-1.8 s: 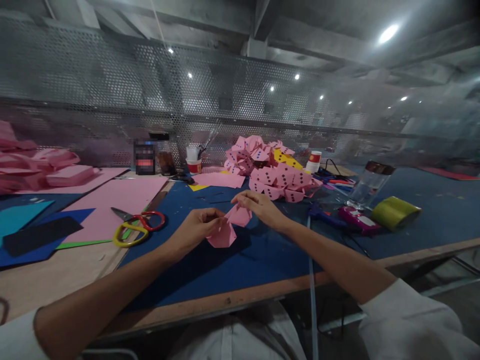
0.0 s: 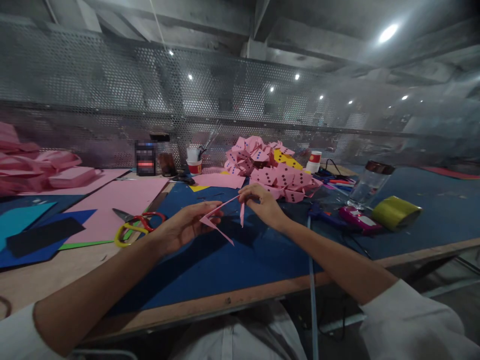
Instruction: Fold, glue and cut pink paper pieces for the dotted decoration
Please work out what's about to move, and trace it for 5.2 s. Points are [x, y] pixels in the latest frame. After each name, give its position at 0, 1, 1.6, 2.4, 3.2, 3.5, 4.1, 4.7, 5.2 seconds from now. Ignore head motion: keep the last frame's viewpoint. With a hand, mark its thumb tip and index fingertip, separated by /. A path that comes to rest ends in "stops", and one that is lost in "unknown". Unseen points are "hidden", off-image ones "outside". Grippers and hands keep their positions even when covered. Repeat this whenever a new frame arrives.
plain pink folded paper cutout: [220, 210] [220, 199] [224, 202] [224, 199] [224, 203] [224, 203] [223, 206] [223, 205] [221, 209]
left hand: [217, 206]/[221, 204] [217, 202]/[213, 196] [213, 199]/[213, 197] [208, 199]/[207, 199] [204, 198]/[208, 196] [205, 199]/[208, 196] [203, 198]/[204, 196] [205, 197]/[206, 194] [210, 196]/[209, 196]
right hand: [247, 200]/[241, 202] [231, 210]/[234, 211] [236, 211]/[238, 212] [239, 201]/[240, 204] [241, 200]/[241, 203] [242, 199]/[242, 203] [239, 203]/[241, 207] [240, 202]/[241, 206] [235, 211]/[238, 213]

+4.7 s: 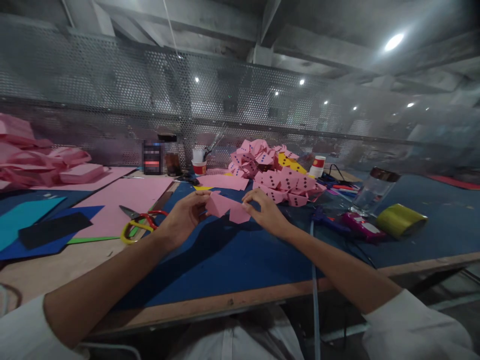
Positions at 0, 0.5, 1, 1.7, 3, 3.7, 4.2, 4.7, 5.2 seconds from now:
plain pink folded paper cutout: [228, 206] [226, 210] [231, 227] [225, 248] [219, 262] [215, 268] [208, 268] [206, 269] [213, 266]
left hand: [211, 197]/[212, 194] [216, 197]/[215, 196] [220, 203]/[222, 205] [230, 211]/[232, 212] [240, 215]/[234, 218] [239, 215]/[235, 218] [239, 214]/[232, 218] [237, 213]/[232, 218] [236, 211]/[231, 217]
right hand: [244, 204]/[246, 207] [240, 212]/[242, 215] [243, 202]/[243, 191] [238, 209]/[242, 210] [236, 213]/[239, 214] [239, 214]/[238, 215] [239, 214]/[237, 215] [240, 217]/[234, 216] [237, 214]/[235, 215]

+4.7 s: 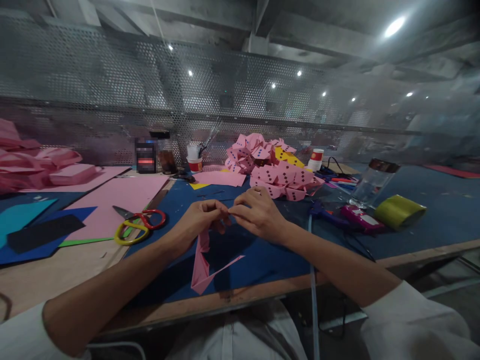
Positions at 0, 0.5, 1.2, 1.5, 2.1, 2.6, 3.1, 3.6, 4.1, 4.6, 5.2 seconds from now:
plain pink folded paper cutout: [201, 268] [208, 264] [206, 265] [207, 265] [208, 262] [209, 265] [211, 263] [212, 263] [217, 258] [219, 256] [216, 253]
right hand: [235, 214]/[229, 213] [232, 211]/[231, 212] [234, 212]/[236, 214] [234, 213]/[236, 215] [233, 211]/[237, 212] [236, 212]/[236, 214] [236, 211]/[236, 212] [232, 207]/[235, 211] stops

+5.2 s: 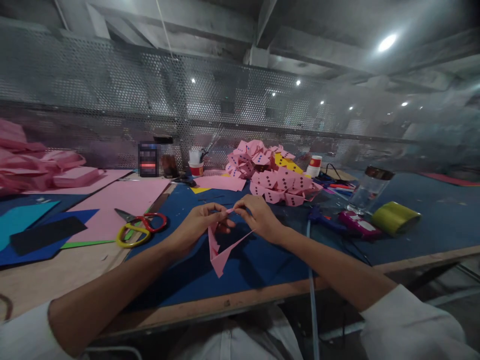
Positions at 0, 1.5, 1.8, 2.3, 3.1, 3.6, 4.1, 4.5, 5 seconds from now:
plain pink folded paper cutout: [217, 256] [215, 232] [216, 227] [217, 221] [215, 212] stops
left hand: [233, 211]/[229, 214] [216, 197]/[209, 199] [214, 195]/[209, 189] [234, 219]/[229, 217] [228, 215]/[227, 218] stops
right hand: [235, 210]/[235, 212] [233, 225]/[231, 224] [233, 220]/[231, 219] [233, 217]/[232, 216] [233, 213]/[233, 212] [232, 214]/[234, 214] stops

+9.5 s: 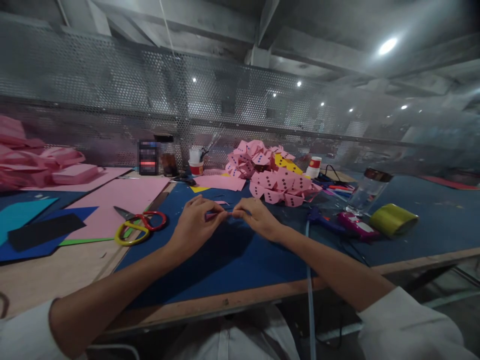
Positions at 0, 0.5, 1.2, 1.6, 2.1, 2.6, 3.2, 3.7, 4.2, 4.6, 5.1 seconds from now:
plain pink folded paper cutout: [215, 212] [216, 212] [216, 212] [216, 214] [220, 233] [216, 230] [220, 207] [225, 208] stops
left hand: [227, 211]/[224, 218] [227, 212]/[224, 220] [228, 213]/[224, 220] [212, 202]/[221, 208] [223, 209]/[227, 210] [211, 197]/[217, 199] [201, 186]/[209, 192] [211, 198]/[215, 196] [214, 203]/[215, 202] stops
right hand: [232, 211]/[234, 218] [230, 212]/[235, 218] [232, 210]/[235, 219] [237, 206]/[237, 214] [238, 206]/[236, 210] [224, 236]/[230, 234] [240, 205]/[242, 209] [243, 201]/[244, 204] [243, 201]/[244, 205] [243, 202]/[243, 206] [242, 207]/[241, 209]

